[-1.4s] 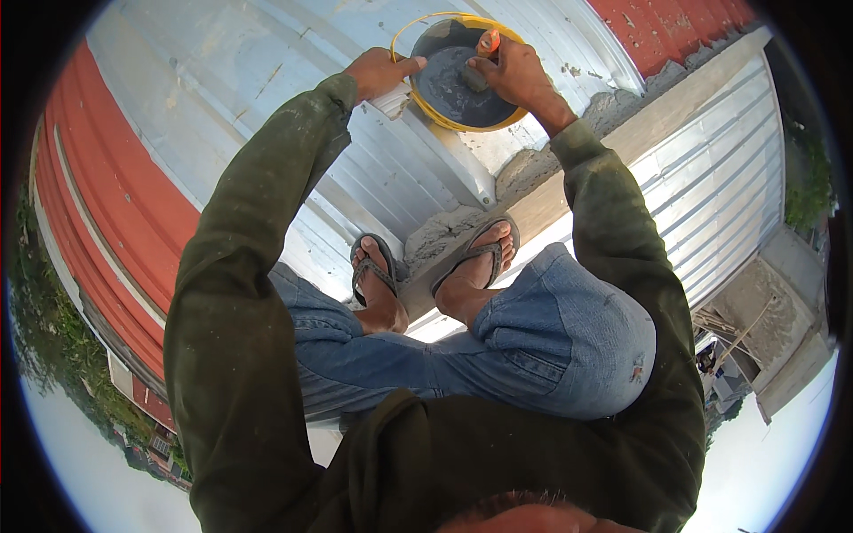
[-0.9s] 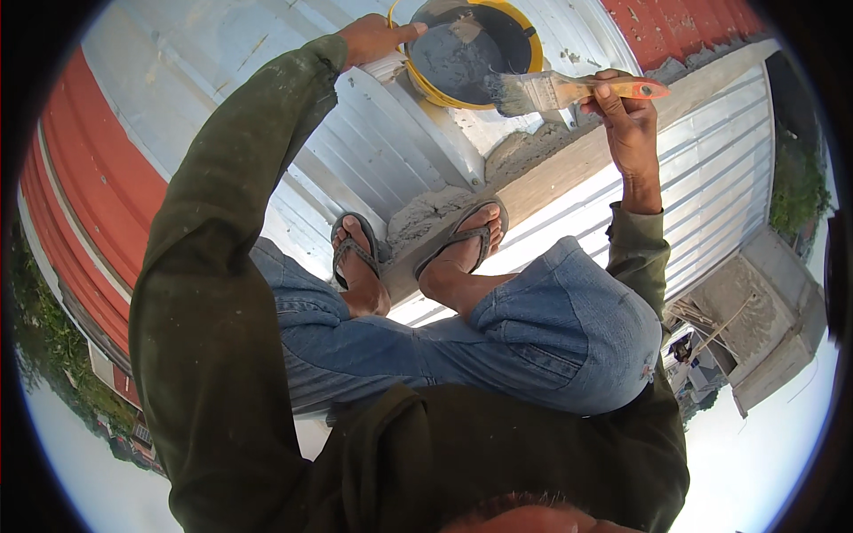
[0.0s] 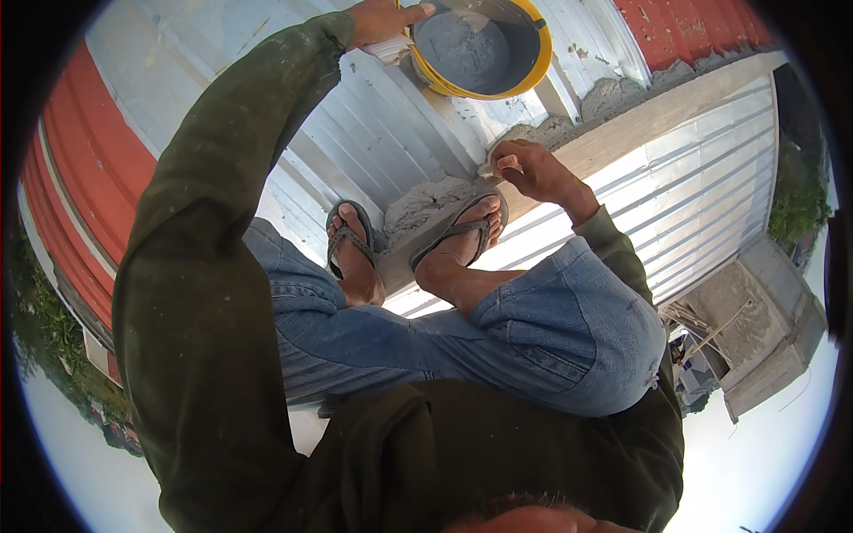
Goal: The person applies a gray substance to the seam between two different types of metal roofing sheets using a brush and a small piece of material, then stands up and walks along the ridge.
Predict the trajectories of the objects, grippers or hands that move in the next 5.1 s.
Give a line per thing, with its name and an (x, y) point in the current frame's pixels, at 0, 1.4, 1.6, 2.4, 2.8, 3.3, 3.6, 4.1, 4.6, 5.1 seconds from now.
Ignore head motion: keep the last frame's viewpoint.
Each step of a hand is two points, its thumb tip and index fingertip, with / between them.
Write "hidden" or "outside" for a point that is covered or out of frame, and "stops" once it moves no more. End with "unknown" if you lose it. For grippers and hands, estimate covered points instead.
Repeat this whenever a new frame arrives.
paintbrush with orange-tipped handle: (498, 167) (490, 174) (497, 170) (504, 159) (622, 117) (604, 105) (614, 105) (598, 98) (597, 103) (603, 94)
right hand: (499, 171)/(499, 165) (495, 177)/(493, 173) (503, 171)/(501, 164) (505, 158)/(511, 156) (626, 114)/(628, 119) (606, 95)/(616, 98) (608, 97)/(617, 103) (601, 88)/(608, 95) (600, 92)/(608, 99) (601, 86)/(611, 92)

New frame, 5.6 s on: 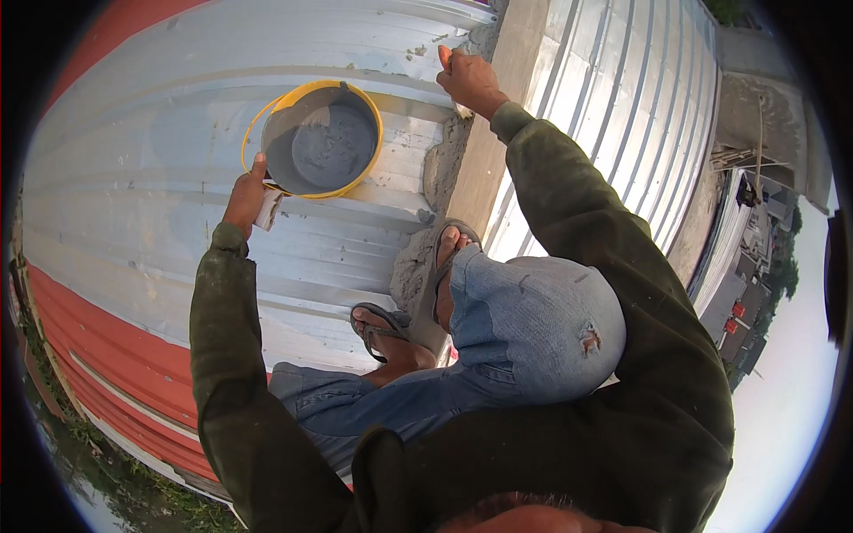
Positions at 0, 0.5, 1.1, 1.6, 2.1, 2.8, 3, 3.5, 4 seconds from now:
paintbrush with orange-tipped handle: (452, 75) (448, 74) (460, 64) (451, 68) (464, 57) (347, 119) (347, 117) (487, 67) (465, 67)
small flat whitish scrap of material: (268, 209) (270, 208) (275, 204) (280, 201) (283, 201) (296, 197) (296, 195) (290, 199) (288, 203)
left hand: (261, 154)/(279, 181) (262, 152)/(280, 176) (264, 148)/(283, 173) (269, 147)/(288, 171) (275, 147)/(291, 171) (282, 155)/(291, 174) stops
right hand: (444, 70)/(456, 63) (443, 69)/(454, 64) (446, 69)/(458, 65) (444, 71)/(451, 64) (455, 57)/(465, 53) (340, 120)/(347, 110) (342, 114)/(348, 106) (487, 55)/(491, 60) (459, 61)/(470, 55)

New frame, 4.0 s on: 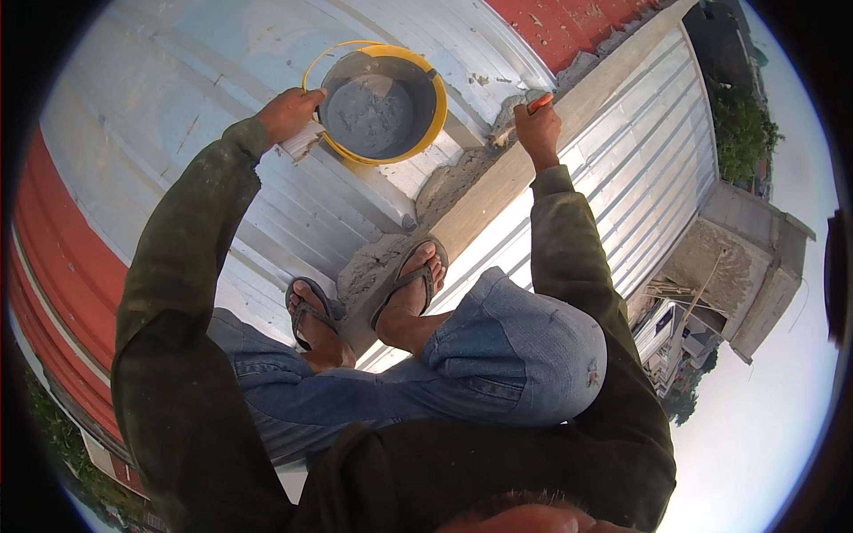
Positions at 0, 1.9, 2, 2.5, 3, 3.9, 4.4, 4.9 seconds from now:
yellow plastic bucket: (381, 104) (384, 105) (383, 105) (384, 104) (386, 104) (372, 101) (380, 93) (258, 146)
paintbrush with orange-tipped handle: (521, 117) (419, 89) (413, 101) (546, 112) (520, 124) (518, 116) (563, 165) (597, 383)
small flat whitish scrap of material: (303, 140) (312, 147) (314, 143) (306, 143) (306, 142) (291, 138) (328, 152) (170, 293)
left hand: (326, 89)/(320, 112) (336, 95)/(322, 115) (337, 93)/(326, 116) (328, 91)/(321, 115) (330, 90)/(324, 113) (317, 87)/(302, 110) (354, 96)/(337, 120) (196, 164)/(186, 203)
right hand: (520, 110)/(531, 111) (411, 92)/(420, 88) (409, 97)/(417, 92) (559, 105)/(557, 108) (516, 119)/(525, 119) (507, 117)/(515, 115) (560, 166)/(563, 164) (596, 383)/(595, 380)

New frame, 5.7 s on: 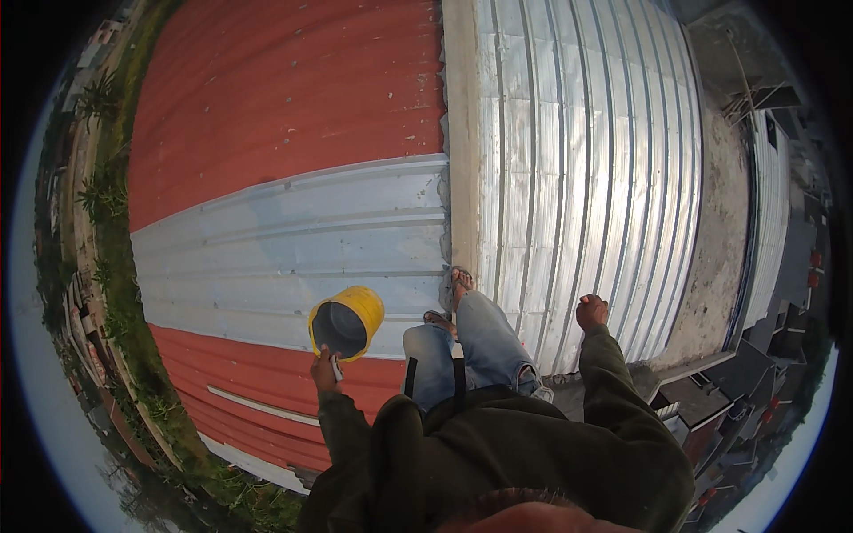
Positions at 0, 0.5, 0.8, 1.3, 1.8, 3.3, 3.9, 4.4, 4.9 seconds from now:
yellow plastic bucket: (345, 322) (339, 318) (348, 300) (356, 255) (350, 238) (376, 136) (377, 130) (381, 138) (381, 139)
paintbrush with orange-tipped handle: (584, 301) (589, 291) (621, 296) (665, 213) (627, 100) (418, 108) (394, 88) (381, 127) (383, 123)
small flat whitish scrap of material: (336, 369) (331, 351) (347, 331) (367, 293) (376, 270) (388, 152) (381, 150) (376, 165) (372, 169)
left hand: (322, 345)/(330, 351) (317, 327)/(326, 335) (331, 311)/(339, 318) (347, 272)/(357, 278) (349, 251)/(363, 261) (377, 134)/(385, 142) (375, 129)/(380, 137) (365, 148)/(364, 156) (366, 152)/(368, 161)
right hand: (586, 303)/(583, 302) (593, 292)/(590, 292) (622, 291)/(620, 295) (663, 209)/(663, 216) (623, 100)/(625, 105) (419, 109)/(419, 106) (384, 84)/(391, 87) (380, 129)/(382, 124) (383, 122)/(385, 118)

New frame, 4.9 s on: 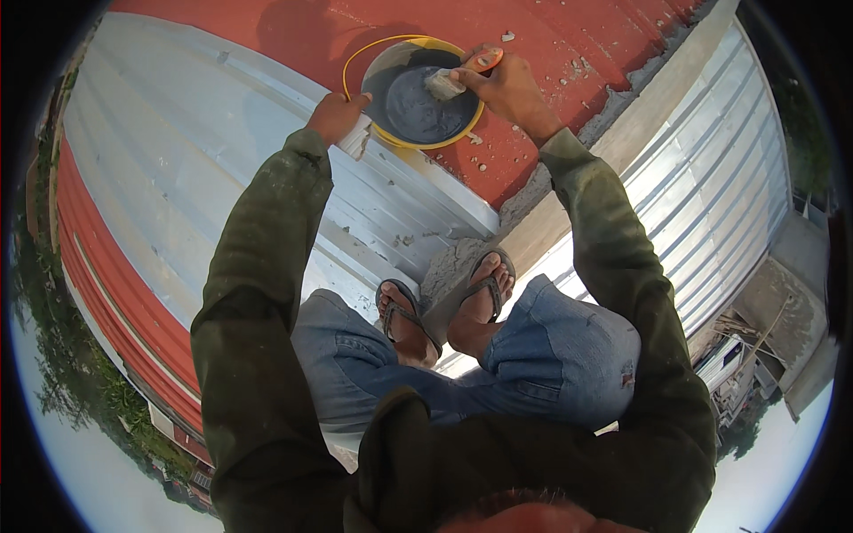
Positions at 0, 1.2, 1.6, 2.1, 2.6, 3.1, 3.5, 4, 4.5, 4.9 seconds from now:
paintbrush with orange-tipped handle: (461, 75) (491, 231) (499, 218) (554, 149) (582, 134) (578, 138) (569, 143) (575, 141) (546, 45) (436, 83)
small flat whitish scrap of material: (356, 137) (369, 127) (365, 129) (361, 134) (358, 135) (359, 134) (356, 135) (358, 135) stops
left hand: (370, 96)/(361, 115) (375, 86)/(384, 99) (374, 85)/(381, 104) (373, 85)/(374, 111) stops
right hand: (463, 75)/(473, 70) (490, 228)/(494, 224) (498, 221)/(497, 216) (558, 153)/(560, 146) (580, 137)/(582, 132) (577, 138)/(577, 132) (571, 135)/(570, 129) (573, 138)/(564, 129) (548, 53)/(553, 34) (430, 87)/(432, 72)

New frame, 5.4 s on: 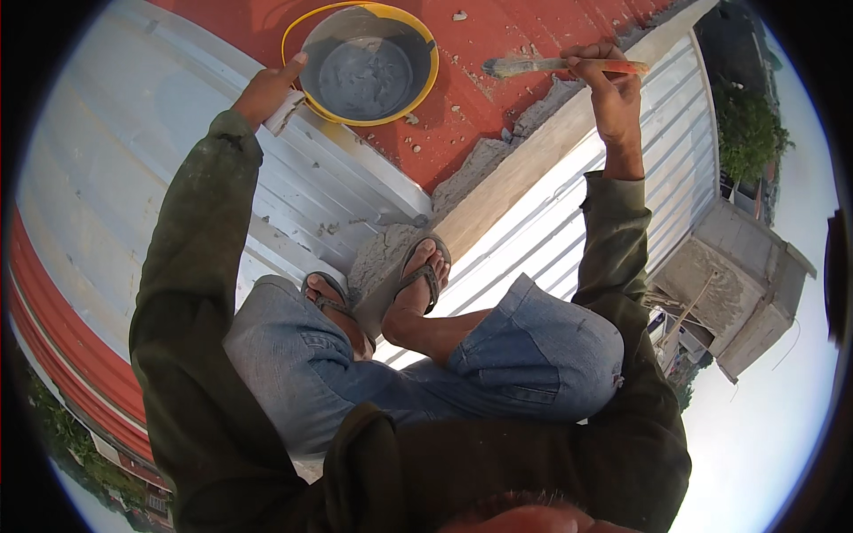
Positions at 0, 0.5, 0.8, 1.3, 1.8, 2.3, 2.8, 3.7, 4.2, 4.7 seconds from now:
paintbrush with orange-tipped handle: (562, 65) (513, 125) (527, 106) (503, 111) (526, 93) (425, 37) (274, 3) (208, 62) (189, 74) (225, 72)
small flat whitish scrap of material: (284, 112) (277, 115) (277, 116) (278, 111) (268, 105) (358, 108) (260, 80) (204, 109) (188, 115) (221, 120)
left hand: (300, 59)/(294, 96) (299, 55)/(294, 92) (299, 58)/(292, 94) (294, 58)/(287, 84) (277, 42)/(261, 50) (401, 18)/(425, 41) (292, 5)/(308, 12) (217, 63)/(230, 71) (192, 77)/(205, 88) (228, 74)/(239, 82)
right hand: (567, 58)/(566, 49) (510, 119)/(514, 112) (521, 101)/(526, 94) (502, 109)/(499, 97) (524, 87)/(531, 83) (420, 68)/(429, 28) (437, 98)/(443, 76) (394, 155)/(395, 150) (613, 368)/(618, 364) (427, 174)/(420, 158)

